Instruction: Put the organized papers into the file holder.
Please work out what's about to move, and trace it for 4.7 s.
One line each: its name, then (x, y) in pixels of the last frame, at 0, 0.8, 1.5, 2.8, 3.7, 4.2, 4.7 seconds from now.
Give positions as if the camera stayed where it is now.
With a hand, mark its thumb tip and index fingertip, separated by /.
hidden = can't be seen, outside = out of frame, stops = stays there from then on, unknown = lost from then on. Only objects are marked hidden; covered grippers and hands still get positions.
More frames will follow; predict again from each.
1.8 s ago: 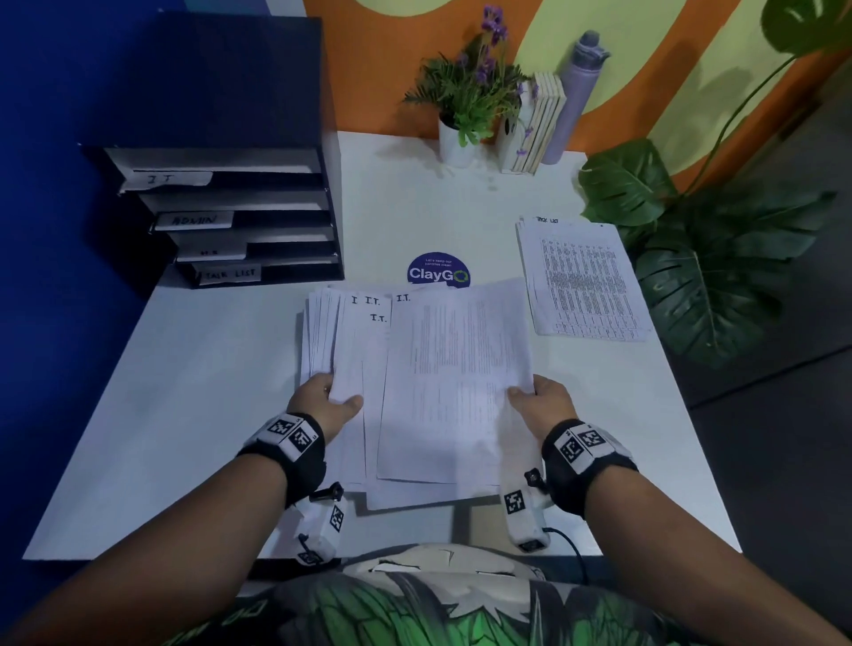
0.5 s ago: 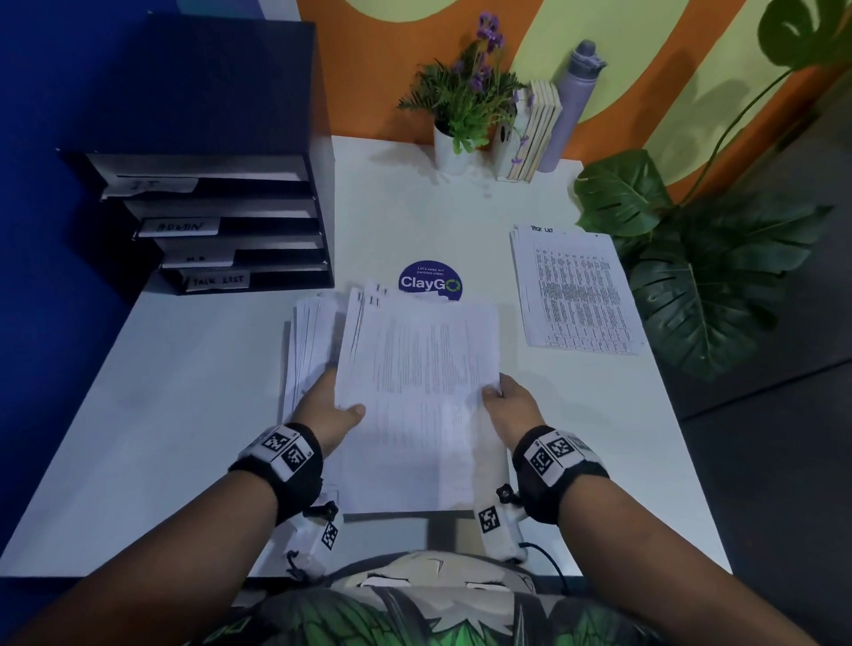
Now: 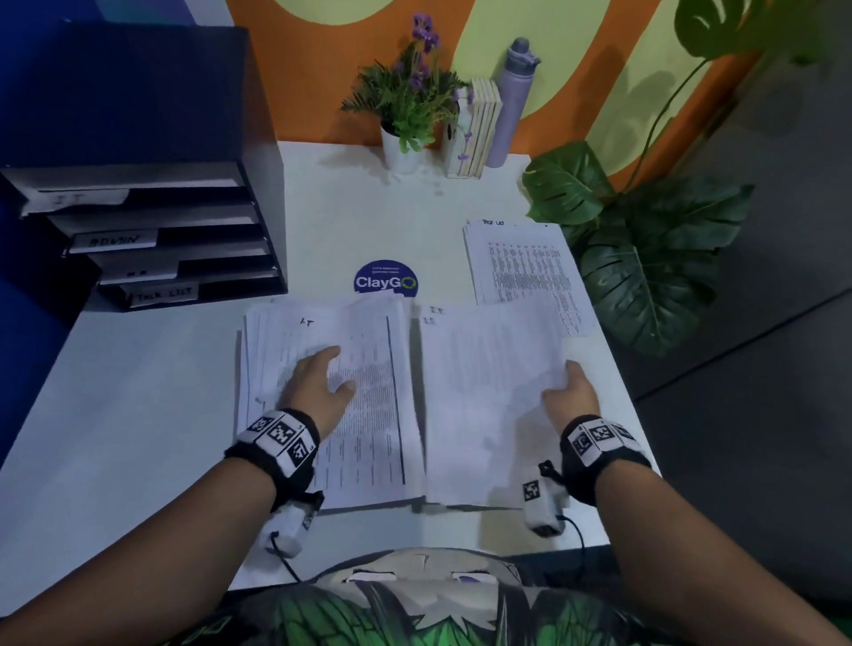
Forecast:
I.T. papers with faint text: (495, 404) (568, 419) (550, 405) (550, 405) hidden hidden hidden
I.T. papers with printed table: (349, 400) (349, 400) (304, 407) (372, 385) (498, 381) (550, 409) (551, 396)
I.T. papers with paragraphs: hidden hidden hidden hidden (302, 396) (302, 396) (345, 428)
left hand: (351, 379)/(337, 346) (294, 429)/(284, 372) (296, 444)/(250, 390) (280, 389)/(273, 382) (334, 370)/(327, 347) (306, 398)/(270, 370) (335, 445)/(316, 407)
right hand: (557, 393)/(551, 370) (480, 394)/(488, 364) (371, 394)/(383, 386) (442, 383)/(449, 384) (560, 376)/(558, 369) (561, 382)/(562, 350) (387, 396)/(402, 387)

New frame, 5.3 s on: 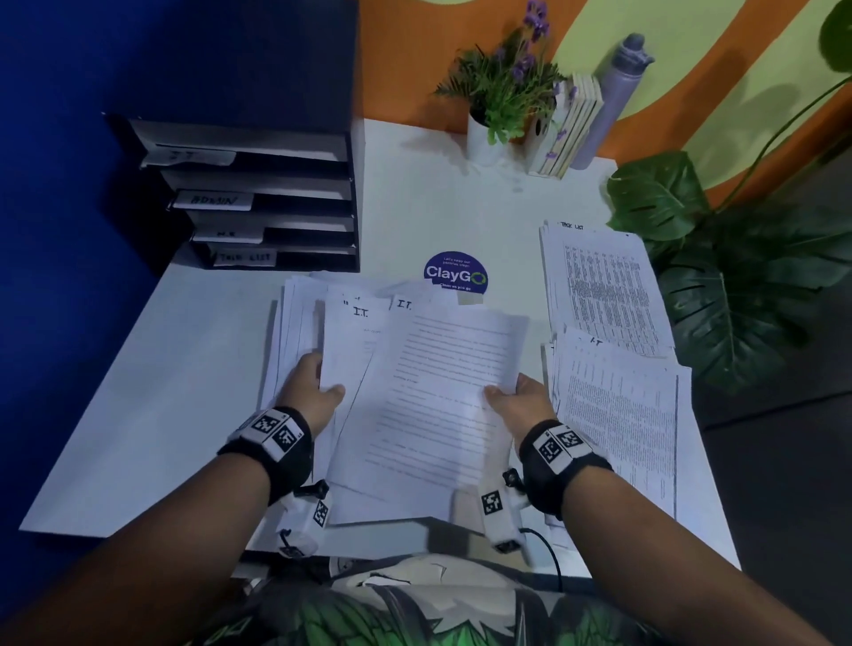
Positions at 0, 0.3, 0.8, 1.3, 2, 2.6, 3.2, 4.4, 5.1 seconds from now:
I.T. papers with paragraphs: (419, 406) (436, 398) (433, 404) (444, 417) (604, 432) (663, 444) (666, 425) stops
H.R. papers batch: hidden hidden hidden (377, 296) (432, 385) (435, 391) (432, 386) (439, 393) (447, 407)
left hand: (339, 382)/(327, 356) (341, 381)/(322, 331) (358, 372)/(339, 380) (362, 373)/(347, 367) (375, 381)/(366, 343) (357, 385)/(324, 335) (353, 374)/(339, 366) (330, 370)/(317, 379) (354, 387)/(330, 346)
right hand: (487, 389)/(484, 381) (504, 391)/(503, 384) (491, 382)/(496, 377) (499, 391)/(503, 381) (656, 417)/(663, 412) (563, 450)/(561, 407) (485, 373)/(498, 367) (511, 387)/(514, 390) (515, 397)/(518, 388)

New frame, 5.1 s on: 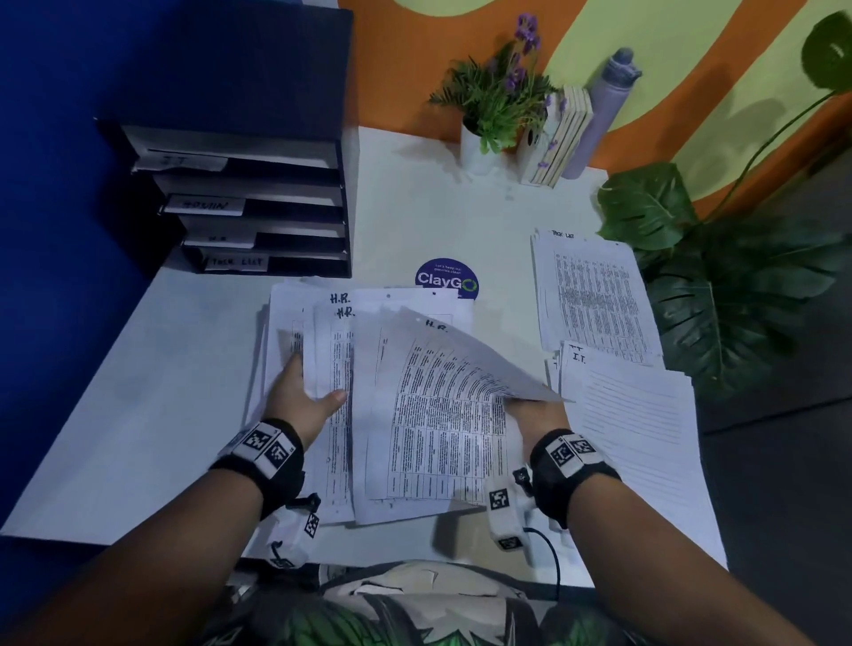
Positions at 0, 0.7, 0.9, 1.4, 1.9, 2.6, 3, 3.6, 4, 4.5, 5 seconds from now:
H.R. papers batch: (433, 413) (431, 395) (420, 393) (503, 287) (495, 275) (482, 285) stops
H.R. papers batch: hidden hidden (353, 392) (353, 392) (353, 392) (340, 404) (351, 426) (392, 388) (394, 394) (397, 404) (395, 395)
left hand: (342, 392)/(319, 351) (345, 368)/(316, 351) (361, 376)/(335, 339) (343, 371)/(327, 327) (339, 425)/(318, 367) (273, 420)/(263, 358) (289, 426)/(222, 378) (304, 405)/(279, 376) (311, 411)/(292, 387) (297, 397)/(286, 386) (295, 390)/(286, 378)
right hand: (504, 404)/(507, 395) (510, 385)/(505, 389) (484, 372)/(468, 365) (549, 327)/(562, 297) (530, 318)/(556, 282) (396, 397)/(422, 355) (409, 398)/(417, 391) (446, 379)/(459, 365) (462, 381)/(466, 389) (469, 391)/(475, 389) (468, 387)/(473, 382)

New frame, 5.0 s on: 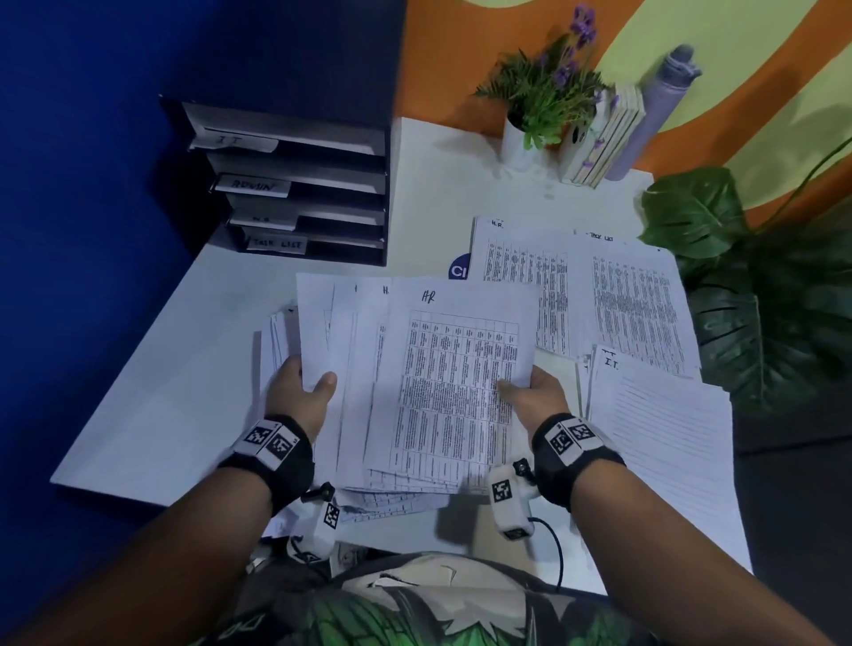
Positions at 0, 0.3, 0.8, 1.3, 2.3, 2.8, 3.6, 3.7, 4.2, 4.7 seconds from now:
H.R. papers batch: (426, 384) (435, 377) (432, 334) (537, 262) (520, 251) stops
H.R. papers batch: hidden hidden hidden (380, 405) (380, 405) (395, 394) (424, 376) (434, 373) (461, 357) (424, 371)
Admin papers batch: hidden hidden hidden hidden hidden hidden (328, 363) (325, 362) (355, 369) (335, 344)
left hand: (328, 371)/(319, 358) (322, 376)/(315, 358) (350, 348)/(344, 322) (355, 389)/(344, 348) (311, 395)/(300, 358) (314, 395)/(304, 365) (328, 394)/(298, 346) (328, 387)/(292, 338) (335, 382)/(316, 331) (352, 375)/(332, 333)
right hand: (497, 383)/(502, 377) (506, 387)/(512, 376) (473, 344)/(486, 324) (577, 317)/(580, 303) (471, 313)/(479, 299) (455, 379)/(456, 373) (491, 376)/(486, 373) (498, 379)/(492, 373) (529, 366)/(525, 376) (490, 356)/(487, 354)

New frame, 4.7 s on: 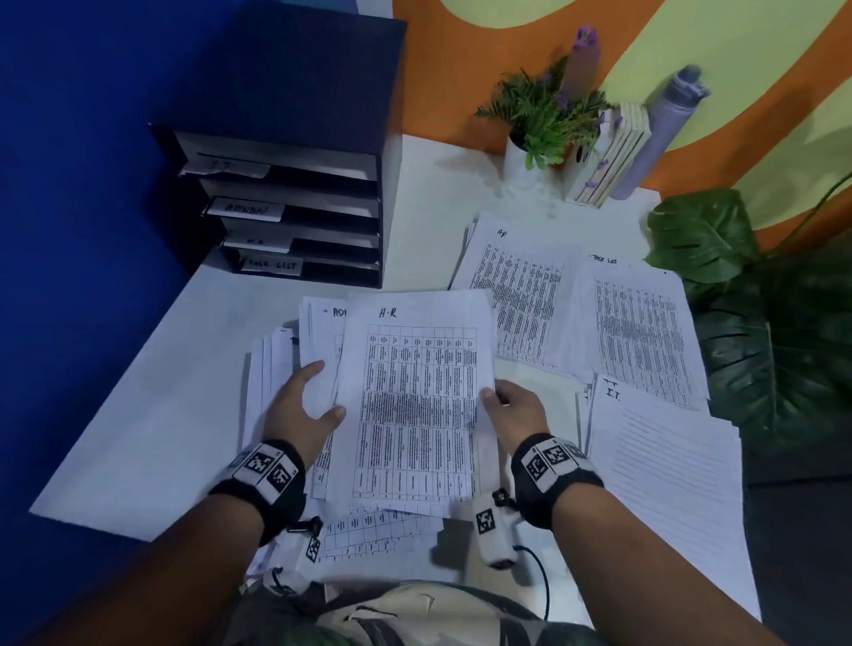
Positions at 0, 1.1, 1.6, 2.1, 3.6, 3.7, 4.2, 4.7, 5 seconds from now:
H.R. papers batch: (415, 402) (526, 293) (525, 302) stops
Admin papers batch: (324, 373) (374, 437) (369, 436) (387, 445) (401, 463) (407, 464) (412, 460) (438, 451) (432, 459)
left hand: (340, 406)/(321, 361) (319, 433)/(258, 373) (301, 418)/(255, 358) (321, 427)/(301, 386) (322, 427)/(320, 395) (313, 421)/(318, 389) (311, 418)/(288, 369) (294, 416)/(286, 396) (298, 413)/(306, 403)
right hand: (484, 387)/(481, 384) (526, 325)/(532, 299) (477, 360)/(446, 386) (472, 402)/(474, 399) (480, 416)/(477, 412) (483, 413)/(487, 417) (490, 419)/(486, 412) (512, 412)/(520, 412) (509, 414)/(506, 398)

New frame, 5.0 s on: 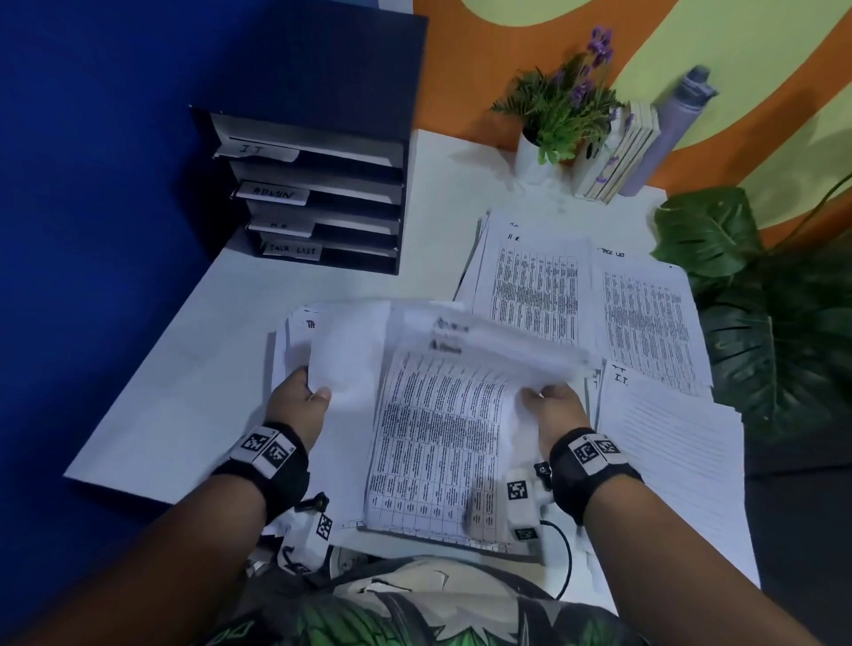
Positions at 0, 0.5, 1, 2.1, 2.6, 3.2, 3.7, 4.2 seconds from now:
Admin papers batch: (450, 433) (540, 434) (502, 451) (496, 523) stops
single hole-punched H.R. sheet: (346, 393) (347, 372) (367, 409) (415, 331) (443, 374) (485, 351) (544, 285) (538, 280)
left hand: (322, 387)/(330, 378) (275, 366)/(275, 364) (304, 375)/(298, 383) (371, 342)/(349, 311) (381, 375)/(375, 352) (412, 371)/(392, 324) (368, 408)/(342, 363) (357, 436)/(331, 385)
right hand: (523, 394)/(520, 378) (620, 413)/(611, 404) (563, 424)/(572, 406) (455, 344)/(457, 302) (498, 370)/(510, 360) (576, 406)/(555, 383) (596, 334)/(585, 310) (480, 352)/(485, 339)

